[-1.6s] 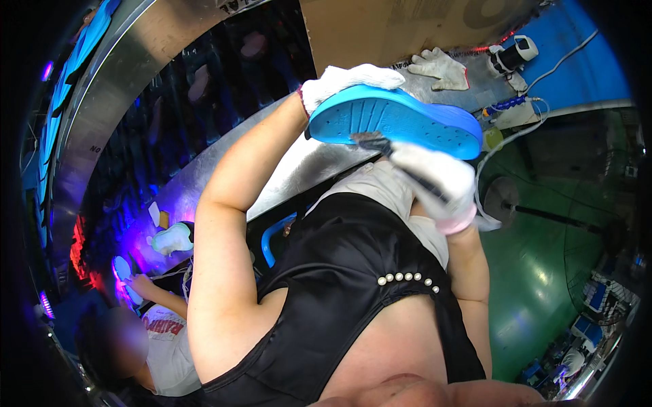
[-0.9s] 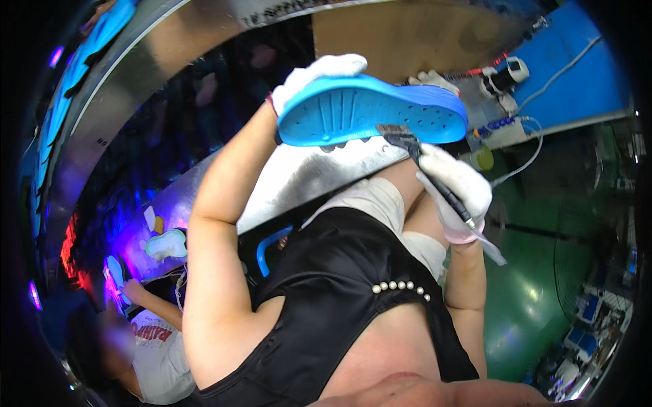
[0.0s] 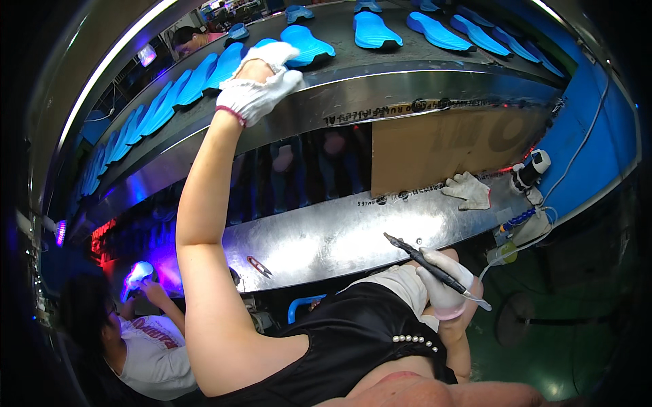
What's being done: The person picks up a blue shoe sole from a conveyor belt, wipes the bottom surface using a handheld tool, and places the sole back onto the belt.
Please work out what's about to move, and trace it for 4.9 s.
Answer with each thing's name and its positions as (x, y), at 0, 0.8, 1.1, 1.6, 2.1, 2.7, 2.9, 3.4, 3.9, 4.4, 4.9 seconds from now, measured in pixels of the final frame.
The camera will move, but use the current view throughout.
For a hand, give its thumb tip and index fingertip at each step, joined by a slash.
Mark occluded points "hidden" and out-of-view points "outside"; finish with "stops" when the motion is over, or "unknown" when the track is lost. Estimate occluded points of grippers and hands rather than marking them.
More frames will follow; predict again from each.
black brush with feed tube: (428, 266) (430, 265) (435, 264) (423, 258) (469, 244) (437, 229) (423, 225) (421, 246) (406, 266) (401, 266) (416, 276)
blue shoe sole: (198, 79) (198, 79) (198, 79) (195, 70) (234, 57) (407, 227) (405, 220) (416, 212) (417, 207) (430, 235) (421, 223)
left hand: (296, 72)/(294, 52) (335, 69)/(341, 60) (260, 59)/(258, 46) (202, 79)/(202, 76) (219, 113)/(220, 97) (380, 225)/(397, 231) (380, 218)/(410, 229) (398, 216)/(419, 218) (383, 190)/(423, 203) (418, 205)/(430, 216) (401, 216)/(420, 196)
right hand: (417, 270)/(428, 257) (419, 270)/(429, 257) (422, 270)/(433, 256) (417, 262)/(424, 249) (470, 248)/(471, 241) (431, 228)/(433, 237) (413, 224)/(418, 225) (415, 243)/(420, 235) (406, 261)/(411, 251) (404, 277)/(400, 263) (425, 276)/(419, 263)

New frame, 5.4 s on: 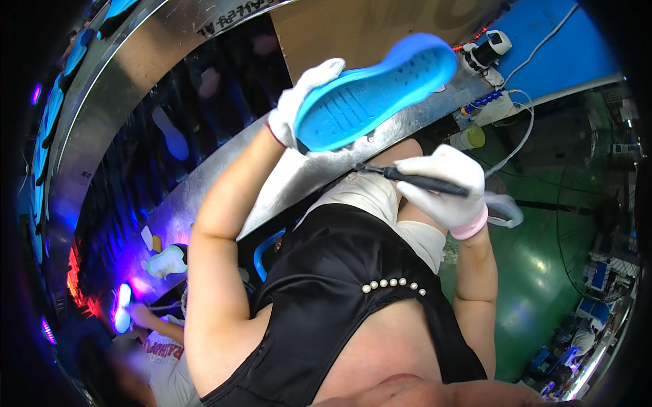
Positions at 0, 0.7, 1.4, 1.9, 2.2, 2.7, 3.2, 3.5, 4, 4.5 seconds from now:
black brush with feed tube: (413, 179) (443, 154) (416, 146) (440, 137) (434, 146) (401, 111) (382, 143) (368, 157) (386, 167) (380, 187)
blue shoe sole: (375, 96) (135, 90) (59, 81) hidden hidden hidden hidden hidden hidden hidden
blue shoe sole: hidden hidden hidden (254, 91) (350, 142) (370, 119) (372, 107) (363, 101) (374, 107) (395, 137)
left hand: (337, 54)/(379, 86) (105, 120)/(212, 57) (77, 65)/(79, 67) (311, 182)/(304, 181) (323, 159)/(320, 153) (336, 122)/(381, 132) (317, 127)/(372, 114) (308, 152)/(352, 123) (310, 93)/(371, 101) (361, 96)/(384, 113)
right hand: (413, 177)/(412, 161) (452, 162)/(458, 144) (417, 151)/(418, 138) (438, 142)/(441, 133) (438, 146)/(436, 140) (396, 114)/(400, 112) (377, 134)/(387, 123) (372, 153)/(379, 141) (385, 180)/(380, 165) (387, 194)/(375, 178)

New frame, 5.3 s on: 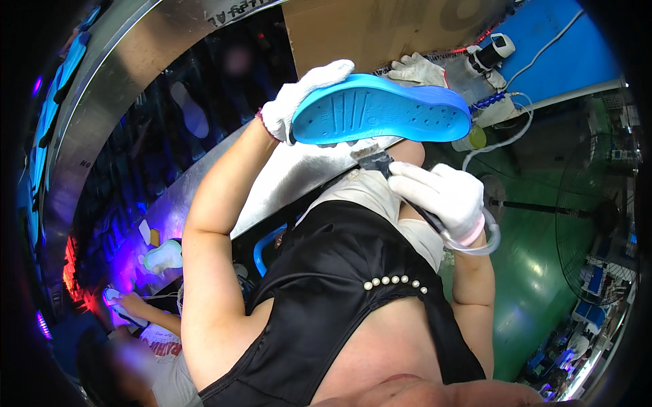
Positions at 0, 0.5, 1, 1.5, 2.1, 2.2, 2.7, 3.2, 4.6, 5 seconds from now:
black brush with feed tube: (402, 185) (429, 175) (414, 165) (415, 160) (418, 149) (418, 147) (452, 144) (387, 118) (365, 188) (381, 183)
blue shoe sole: (381, 110) (139, 15) (112, 2) stops
blue shoe sole: hidden hidden hidden hidden hidden hidden (229, 68) (355, 128) (382, 123) (382, 139)
left hand: (343, 58)/(363, 88) (83, 66)/outside outside outside (78, 65)/(74, 63) (76, 77)/(72, 76) (285, 181)/(281, 170) (316, 125)/(344, 128) (349, 94)/(377, 113) (375, 106)/(386, 124)
right hand: (416, 187)/(406, 174) (407, 180)/(421, 164) (403, 176)/(415, 157) (408, 171)/(417, 152) (409, 156)/(414, 142) (412, 151)/(413, 139) (447, 144)/(451, 137) (381, 118)/(382, 126) (368, 192)/(356, 182) (378, 195)/(366, 180)

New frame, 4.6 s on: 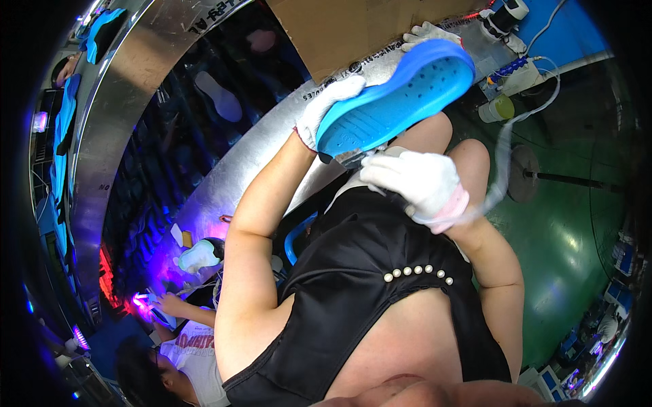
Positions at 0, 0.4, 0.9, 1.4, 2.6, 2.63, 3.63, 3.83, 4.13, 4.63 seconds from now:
black brush with feed tube: (385, 173) (402, 167) (424, 162) (435, 139) (418, 137) (417, 138) (376, 87) (377, 89) (376, 95) (462, 96)
blue shoe sole: (395, 102) (396, 119) (381, 117) (382, 94) (50, 153) (52, 150) hidden hidden hidden hidden
left hand: (357, 75)/(392, 90) (385, 85)/(403, 102) (355, 123)/(377, 86) (330, 54)/(400, 78) (73, 127)/(68, 113) (75, 131)/(70, 116) unknown
right hand: (390, 177)/(375, 168) (400, 180)/(384, 165) (419, 177)/(406, 163) (419, 148)/(422, 130) (418, 150)/(420, 129) (414, 152)/(416, 130) (369, 96)/(370, 83) (373, 97)/(374, 86) (370, 103)/(370, 90) (462, 96)/(459, 87)

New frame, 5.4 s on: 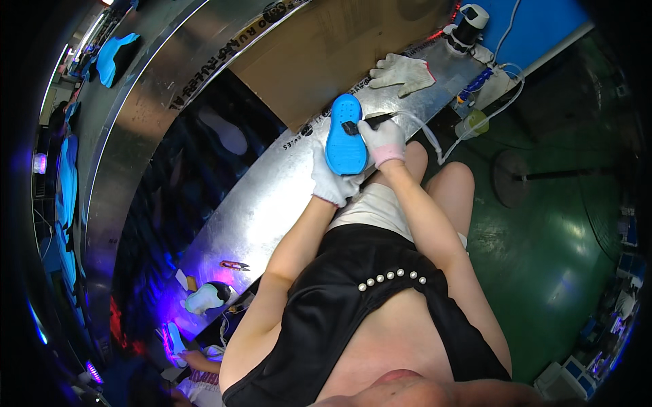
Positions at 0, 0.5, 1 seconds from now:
black brush with feed tube: (369, 123) (366, 175) (380, 183)
left hand: (315, 142)/(355, 140) (342, 145)/(370, 134) (300, 131)/(363, 115)
right hand: (363, 125)/(374, 130) (365, 167)/(365, 154) (365, 197)/(369, 183)

